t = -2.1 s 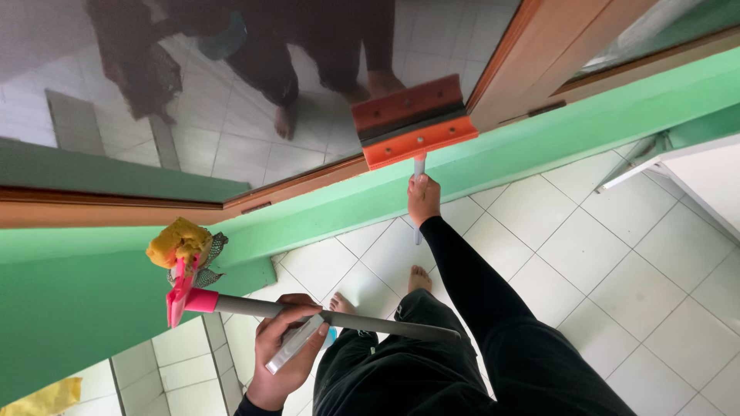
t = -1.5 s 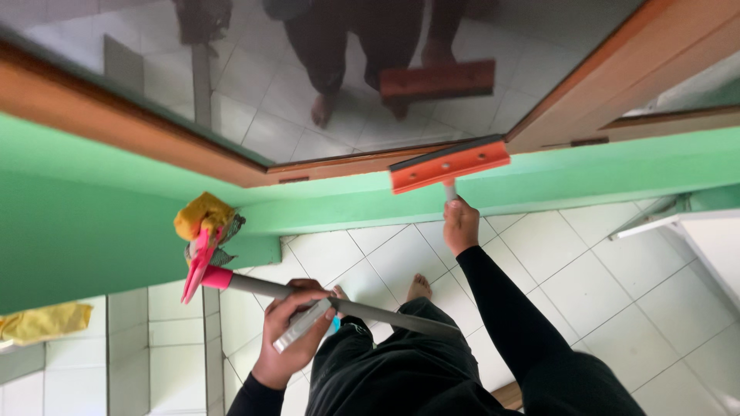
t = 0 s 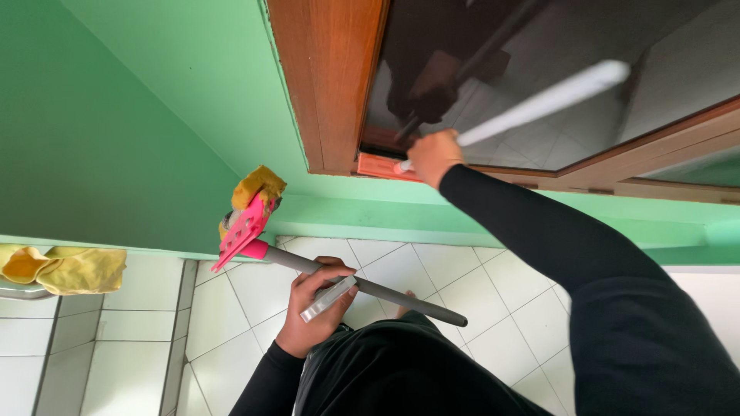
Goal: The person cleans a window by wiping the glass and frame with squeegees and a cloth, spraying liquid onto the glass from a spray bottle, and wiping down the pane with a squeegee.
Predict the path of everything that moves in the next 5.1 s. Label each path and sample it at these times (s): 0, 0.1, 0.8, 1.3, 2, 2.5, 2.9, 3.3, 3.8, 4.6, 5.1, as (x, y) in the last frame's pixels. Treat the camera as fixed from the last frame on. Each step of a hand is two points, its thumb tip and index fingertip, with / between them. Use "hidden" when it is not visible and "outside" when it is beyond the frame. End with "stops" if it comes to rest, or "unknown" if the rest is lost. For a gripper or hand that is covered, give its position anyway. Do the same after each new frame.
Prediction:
orange squeegee with grey handle: (407, 166) (416, 161) (388, 160) (452, 174) (543, 195) (446, 169) (357, 149) (382, 150) (483, 161) (557, 183) (346, 78)
pink squeegee with yellow sponge: (277, 255) (275, 255) (280, 253) (296, 243) (303, 245) (291, 248) (279, 242) (284, 238) (295, 232) (291, 236) (251, 220)
spray bottle with clear trigger: (331, 299) (330, 299) (332, 301) (343, 298) (349, 299) (339, 300) (331, 293) (335, 292) (346, 287) (344, 288) (311, 271)
left hand: (355, 290)/(354, 272) (354, 290)/(352, 273) (354, 292)/(356, 274) (367, 291)/(370, 273) (374, 294)/(377, 276) (362, 294)/(364, 278) (356, 287)/(356, 269) (360, 286)/(362, 269) (372, 282)/(373, 264) (369, 283)/(369, 266) (338, 264)/(336, 246)
right hand: (419, 164)/(434, 161) (425, 169)/(456, 170) (398, 168)/(425, 167) (462, 187)/(485, 184) (547, 207)/(573, 216) (459, 185)/(486, 200) (367, 161)/(403, 162) (391, 163)/(427, 163) (489, 177)/(526, 181) (559, 193)/(589, 210) (354, 96)/(407, 98)

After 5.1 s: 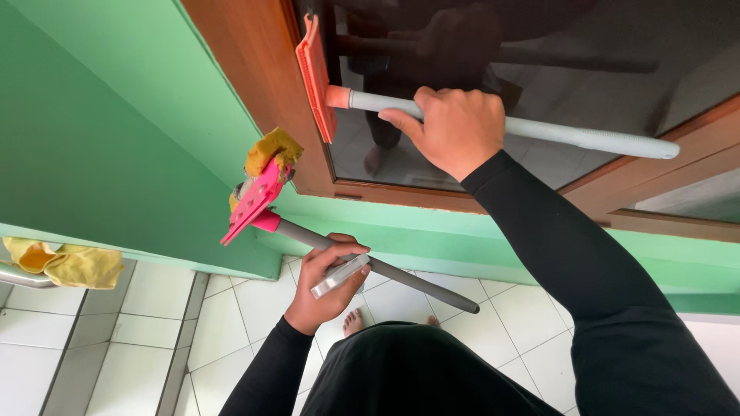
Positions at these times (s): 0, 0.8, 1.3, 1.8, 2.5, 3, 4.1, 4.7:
orange squeegee with grey handle: (376, 103) (464, 105) (601, 128) (629, 141) outside outside outside outside
pink squeegee with yellow sponge: (289, 229) (285, 210) (293, 208) (294, 200) (193, 124) (166, 52) outside (285, 23)
spray bottle with clear trigger: (342, 276) (335, 264) (342, 265) (343, 256) (274, 186) (257, 124) (345, 59) (359, 102)
left hand: (366, 270)/(365, 253) (362, 259)/(362, 241) (366, 262)/(367, 244) (369, 253)/(370, 234) (303, 171)/(297, 150) (287, 110)/(280, 87) (378, 46)/(376, 20) (389, 91)/(385, 68)
right hand: (383, 117)/(430, 119) (475, 123)/(522, 129) (612, 150)/(655, 172) (641, 167)/(682, 198) (311, 1)/(376, 4) outside outside outside/(696, 27)

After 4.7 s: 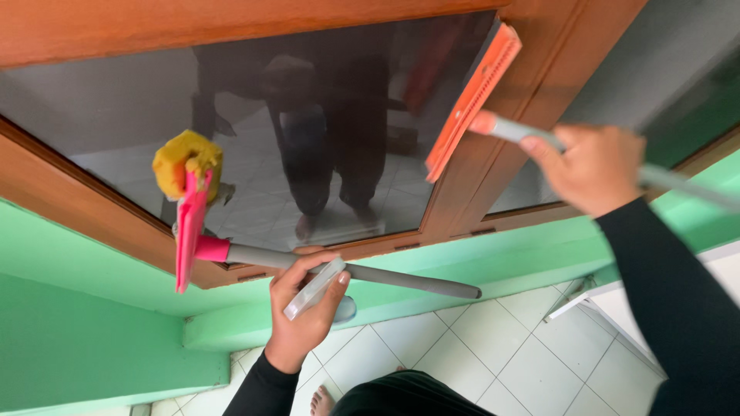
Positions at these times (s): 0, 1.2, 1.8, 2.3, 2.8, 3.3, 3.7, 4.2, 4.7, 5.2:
orange squeegee with grey handle: (511, 132) (470, 182) (436, 252) (437, 264) (511, 126) (492, 148) (428, 241) (419, 264) (482, 209) (461, 128)
pink squeegee with yellow sponge: (243, 254) (241, 305) (259, 316) (260, 322) (249, 321) (240, 328) (243, 326) (239, 337) (234, 336) (219, 348)
spray bottle with clear trigger: (325, 295) (320, 341) (330, 348) (330, 354) (327, 355) (320, 359) (318, 360) (314, 370) (313, 368) (303, 377)
left hand: (348, 276)/(339, 257) (335, 327)/(325, 310) (344, 340)/(337, 322) (343, 345)/(337, 329) (340, 344)/(332, 326) (333, 348)/(323, 332) (333, 350)/(325, 334) (329, 361)/(320, 344) (327, 356)/(320, 339) (320, 364)/(312, 347)
right hand: (520, 144)/(558, 160) (471, 199)/(453, 218) (436, 260)/(427, 275) (441, 276)/(431, 291) (521, 148)/(483, 176) (492, 172)/(465, 195) (428, 251)/(418, 265) (419, 276)/(414, 292) (482, 228)/(454, 241) (469, 150)/(435, 175)

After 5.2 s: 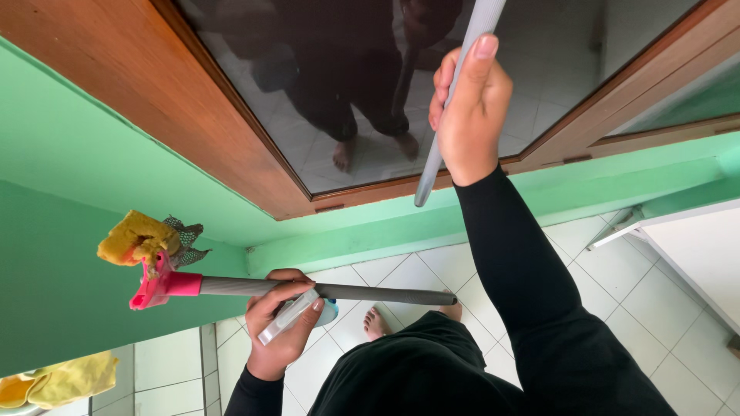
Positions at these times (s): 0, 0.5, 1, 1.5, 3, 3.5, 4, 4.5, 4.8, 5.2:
orange squeegee with grey handle: (483, 21) (450, 91) (401, 204) (396, 209) (348, 177) (366, 218) (359, 227) (234, 348) outside outside
pink squeegee with yellow sponge: (215, 285) (201, 302) (209, 310) (202, 306) (168, 341) (193, 330) (199, 342) (167, 387) outside outside
spray bottle with clear trigger: (303, 314) (288, 327) (291, 338) (282, 333) (255, 355) (264, 351) (263, 355) (264, 394) outside outside
left hand: (321, 302)/(312, 286) (305, 315)/(295, 300) (310, 328)/(299, 309) (303, 320)/(293, 304) (275, 341)/(262, 327) (289, 337)/(278, 321) (287, 340)/(275, 325) (272, 366)/(246, 342) outside/(206, 390) outside
right hand: (492, 50)/(448, 91) (445, 122)/(422, 146) (402, 212)/(394, 225) (400, 224)/(392, 240) (341, 191)/(341, 206) (361, 227)/(363, 239) (356, 234)/(358, 244) (253, 360)/(259, 357) outside (173, 383)/(188, 391)

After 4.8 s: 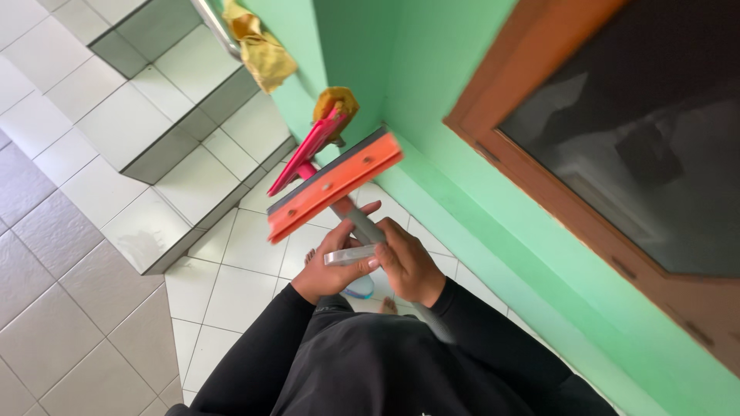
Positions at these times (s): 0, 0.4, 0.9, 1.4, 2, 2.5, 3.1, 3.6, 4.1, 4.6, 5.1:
orange squeegee with grey handle: (347, 210) (273, 213) (277, 177) (306, 165) (476, 142) (519, 140) (517, 113) (520, 118) (546, 117) (520, 128) (523, 134)
pink squeegee with yellow sponge: (308, 171) (228, 160) (243, 116) (290, 100) (471, 73) (511, 73) (525, 52) (531, 59) (558, 57) (529, 70) (525, 81)
spray bottle with clear trigger: (354, 268) (302, 241) (294, 205) (314, 186) (481, 170) (533, 172) (545, 165) (547, 175) (569, 167) (547, 178) (556, 180)
yellow cloth: (261, 52) (261, 52) (358, 77) (442, 202) outside (615, 115) outside outside outside (692, 127) outside
left hand: (378, 265)/(375, 208) (323, 232)/(310, 220) (313, 199)/(304, 189) (324, 205)/(326, 179) (497, 191)/(488, 163) (555, 185)/(533, 163) (560, 173)/(542, 152) (561, 181)/(544, 159) (588, 183)/(570, 155) (563, 190)/(546, 164) (575, 187)/(553, 168)
right hand: (378, 245)/(374, 237) (349, 173)/(340, 187) (384, 111)/(383, 115) (464, 205)/(456, 195) outside (589, 129)/(599, 105) outside outside outside (624, 127)/(625, 102) outside

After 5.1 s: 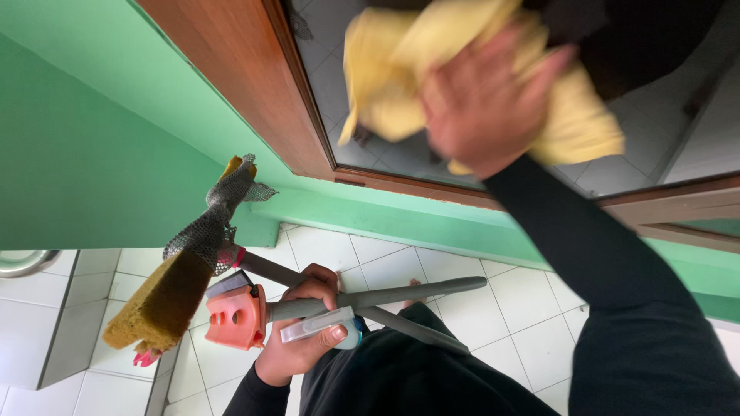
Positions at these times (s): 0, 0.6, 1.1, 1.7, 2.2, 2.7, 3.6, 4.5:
orange squeegee with grey handle: (280, 310) (278, 314) (271, 312) (324, 293) (390, 287) (492, 298) (464, 276) (433, 278)
pink squeegee with yellow sponge: (252, 263) (249, 267) (245, 259) (307, 239) (379, 228) (475, 234) (455, 218) (382, 204)
spray bottle with clear trigger: (334, 329) (334, 331) (329, 336) (381, 326) (436, 322) (509, 320) (495, 313) (446, 343)
yellow cloth: (468, 83) (473, 140) (463, 195) (683, 133) (680, 170) (678, 193) outside (713, 114)
left hand: (347, 334)/(333, 308) (348, 336)/(332, 310) (341, 343)/(327, 315) (388, 329)/(371, 303) (450, 331)/(428, 301) (528, 343)/(515, 315) (507, 321)/(492, 291) (489, 315)/(466, 291)
right hand: (442, 99)/(455, 54) (456, 151)/(445, 109) (444, 203)/(425, 184) (636, 115)/(737, 76) unknown

